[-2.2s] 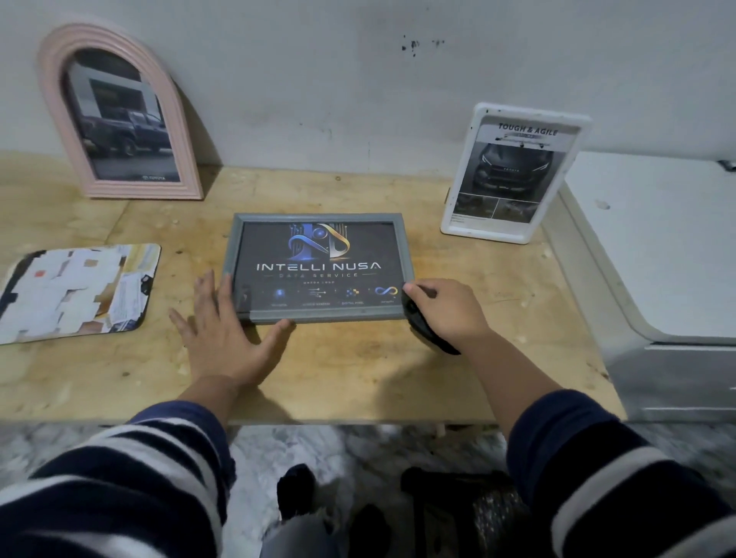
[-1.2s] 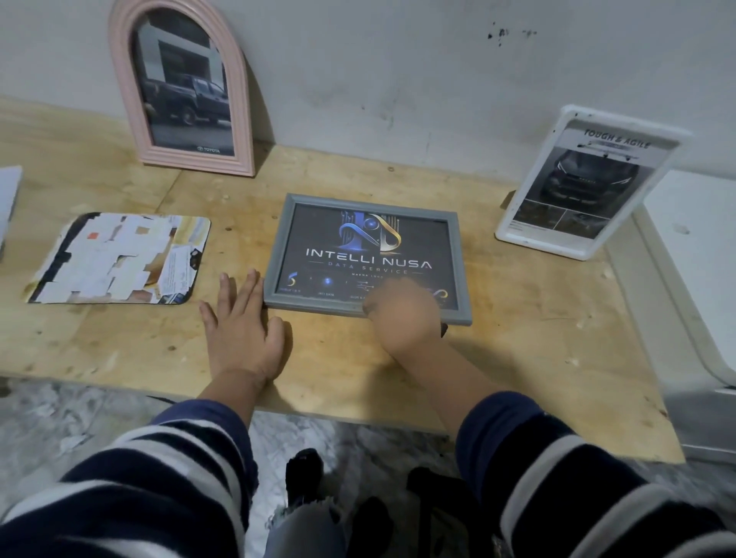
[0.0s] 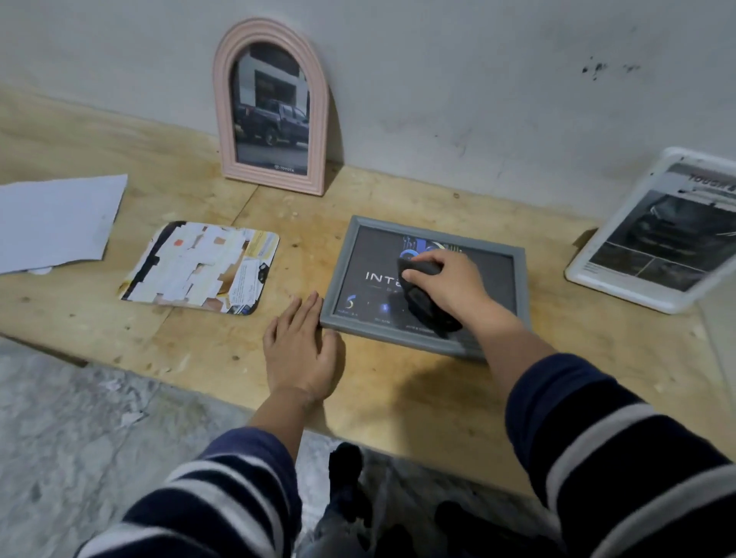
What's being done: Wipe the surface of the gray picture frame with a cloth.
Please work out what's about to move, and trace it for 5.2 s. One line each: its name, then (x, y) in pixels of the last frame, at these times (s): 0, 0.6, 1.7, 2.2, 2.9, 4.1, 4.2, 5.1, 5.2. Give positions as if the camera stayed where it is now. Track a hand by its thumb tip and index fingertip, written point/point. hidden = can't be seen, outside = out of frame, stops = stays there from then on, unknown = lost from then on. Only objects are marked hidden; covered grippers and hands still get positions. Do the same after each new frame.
gray picture frame: (428, 288) (428, 288) (428, 288) (428, 288) (427, 283) (443, 142) stops
black and red cloth: (423, 299) (511, 241) (381, 220) (406, 226) (508, 305) (502, 214) (487, 225) (316, 215) (316, 213)
left hand: (327, 325)/(322, 294) (350, 239)/(343, 230) (346, 229)/(346, 230) (340, 230)/(344, 231) (356, 214)/(345, 226) (377, 112)/(355, 91) (375, 129)/(350, 104) (315, 242)/(309, 227) (314, 242)/(308, 228)
right hand: (405, 270)/(409, 259) (521, 240)/(513, 230) (389, 211)/(377, 211) (394, 194)/(391, 191) (520, 268)/(512, 284) (519, 162)/(553, 156) (501, 180)/(540, 178) (321, 210)/(314, 200) (316, 209)/(313, 200)

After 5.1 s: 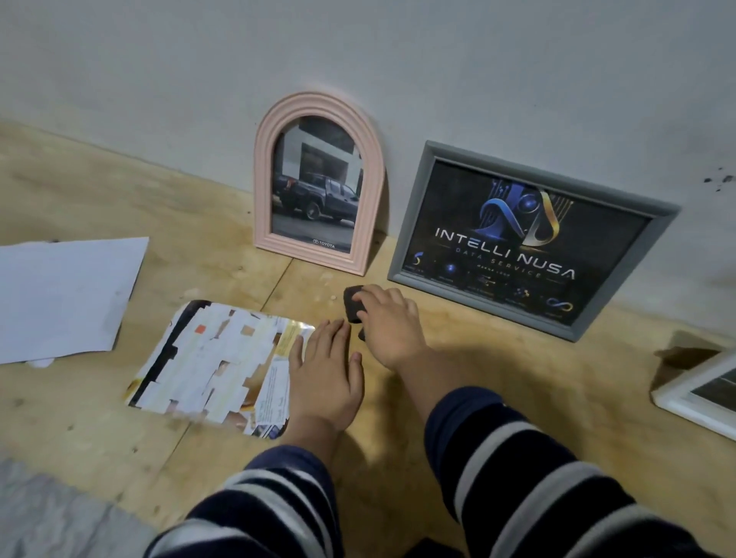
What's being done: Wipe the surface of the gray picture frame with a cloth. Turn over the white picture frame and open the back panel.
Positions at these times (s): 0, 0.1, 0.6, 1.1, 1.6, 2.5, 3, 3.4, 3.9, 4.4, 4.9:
black and red cloth: (354, 305) (355, 303) (379, 316) stops
white picture frame: (704, 394) (704, 394) (704, 394) (704, 394) outside (608, 367) (572, 456) (547, 469) stops
brown back panel with stand: hidden hidden hidden hidden hidden hidden (587, 450) (551, 473) (547, 468) stops
dark car advertisement picture: (720, 390) (720, 390) (720, 390) (720, 390) outside (587, 360) hidden hidden hidden hidden hidden
left hand: (356, 350)/(347, 322) (355, 350)/(346, 323) (430, 322)/(421, 274) (713, 380)/(703, 319) outside (578, 315)/(562, 316) (503, 435)/(484, 407) (487, 497)/(463, 451) (517, 530)/(454, 427) (517, 534)/(456, 421) (519, 539)/(460, 422)
right hand: (362, 305)/(353, 289) (357, 306)/(352, 290) (526, 349)/(532, 320) outside outside (708, 387)/(672, 338) (601, 521)/(597, 497) outside/(540, 536) (549, 459)/(523, 419) (503, 403)/(471, 364) (499, 394)/(472, 371)

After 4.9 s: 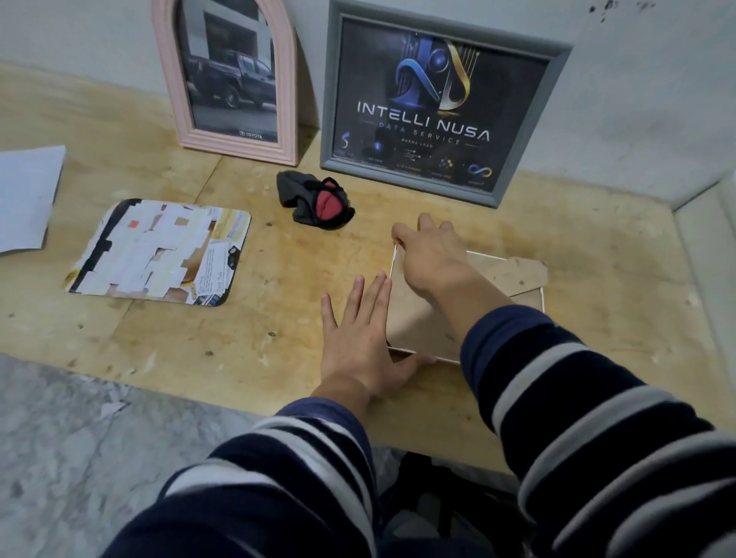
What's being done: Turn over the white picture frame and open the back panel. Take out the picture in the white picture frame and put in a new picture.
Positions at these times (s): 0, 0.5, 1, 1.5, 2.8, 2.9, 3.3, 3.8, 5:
brown back panel with stand: (462, 304) (463, 303) (464, 305) (465, 301) (466, 300) (466, 299) (464, 299) (552, 288) (629, 333)
left hand: (433, 349)/(385, 272) (435, 349)/(385, 273) (437, 346)/(385, 271) (437, 347)/(387, 271) (435, 345)/(387, 270) (435, 345)/(388, 271) (437, 346)/(392, 273) (515, 274)/(465, 228) (531, 299)/(521, 257)
right hand: (423, 249)/(400, 235) (434, 247)/(415, 215) (442, 250)/(439, 230) (460, 254)/(434, 222) (526, 247)/(540, 225) (536, 259)/(556, 235) (549, 289)/(538, 281) (638, 333)/(647, 320) (622, 348)/(617, 324)

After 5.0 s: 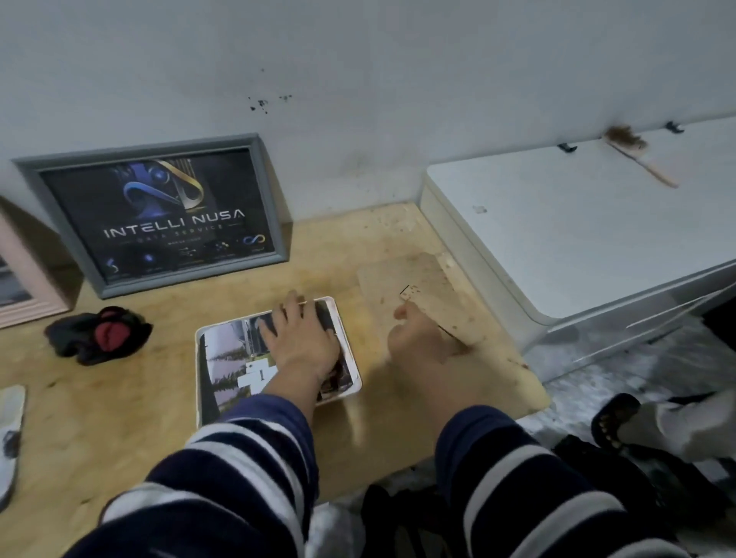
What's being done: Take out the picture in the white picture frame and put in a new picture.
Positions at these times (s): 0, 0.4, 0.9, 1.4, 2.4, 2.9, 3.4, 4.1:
dark car advertisement picture: (274, 361) (274, 361) (274, 361) (277, 354) outside outside outside outside
picture with white paper patches: (9, 443) (9, 443) (9, 443) (9, 443) (9, 443) (9, 443) (9, 443) outside
left hand: (330, 325)/(309, 295) (243, 360)/(203, 337) (241, 361)/(202, 338) (236, 353)/(195, 333) outside outside outside outside
right hand: (403, 328)/(397, 311) (313, 323)/(324, 302) (315, 324)/(326, 300) (326, 304)/(328, 280) (55, 345)/(35, 316) outside outside outside

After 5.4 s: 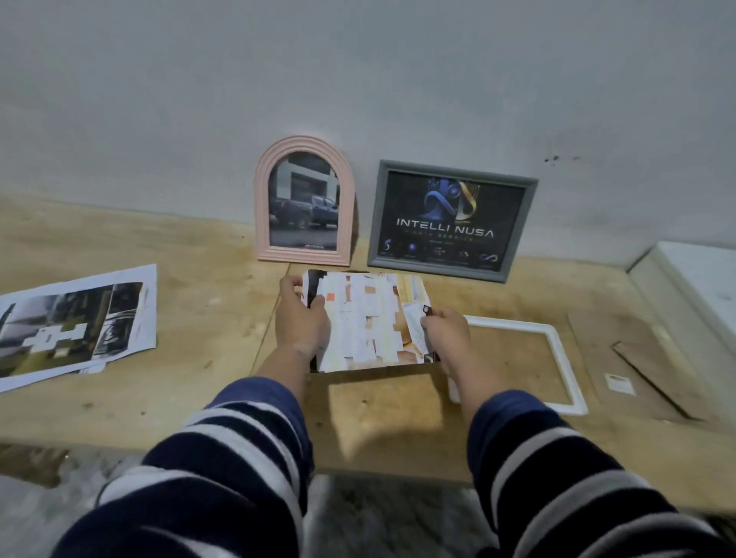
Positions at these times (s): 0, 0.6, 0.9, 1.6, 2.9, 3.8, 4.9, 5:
brown back panel with stand: (633, 366) (633, 366) (633, 366) (633, 366) (631, 366) (563, 320) (507, 360) (508, 360)
picture with white paper patches: (368, 321) (523, 363) (524, 365) (532, 363) (538, 355) (538, 355) hidden hidden
left hand: (317, 293)/(306, 278) (467, 359)/(452, 334) (479, 370)/(466, 353) (503, 348)/(493, 328) (609, 318)/(577, 299) (516, 304)/(498, 302) (460, 385)/(441, 361) (461, 384)/(442, 362)
right hand: (429, 323)/(422, 313) (573, 364)/(564, 346) (562, 375)/(565, 352) (605, 374)/(607, 358) (654, 402)/(663, 395) (621, 363)/(615, 344) (574, 390)/(565, 357) (576, 392)/(564, 358)

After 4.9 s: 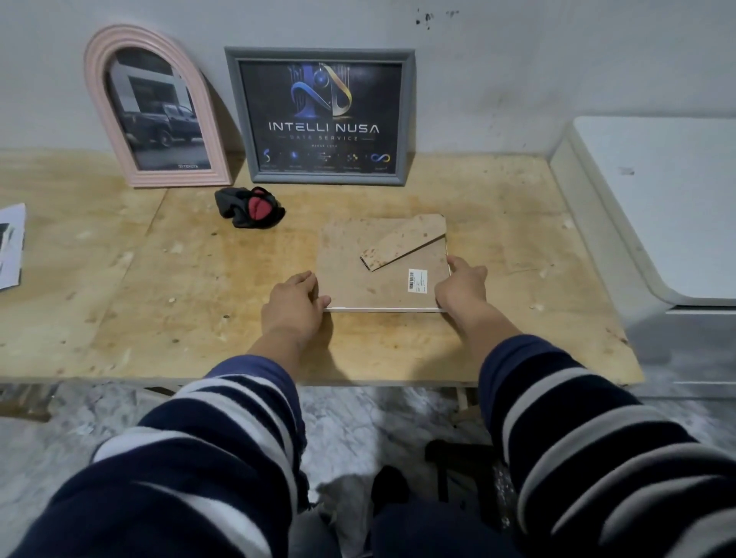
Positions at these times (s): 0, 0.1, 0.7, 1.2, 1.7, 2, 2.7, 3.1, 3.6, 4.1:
left hand: (324, 292)/(312, 272) (325, 292)/(313, 273) (343, 284)/(325, 248) (353, 294)/(329, 255) (388, 267)/(360, 236) (396, 260)/(379, 231) (397, 268)/(378, 229) (407, 266)/(391, 227) (402, 273)/(384, 226) (349, 259)/(333, 238)
right hand: (450, 287)/(450, 256) (451, 289)/(449, 257) (450, 283)/(451, 252) (450, 283)/(442, 251) (456, 274)/(452, 250) (453, 264)/(447, 230) (447, 253)/(437, 231) (445, 258)/(434, 249) (450, 259)/(433, 246) (427, 275)/(420, 254)

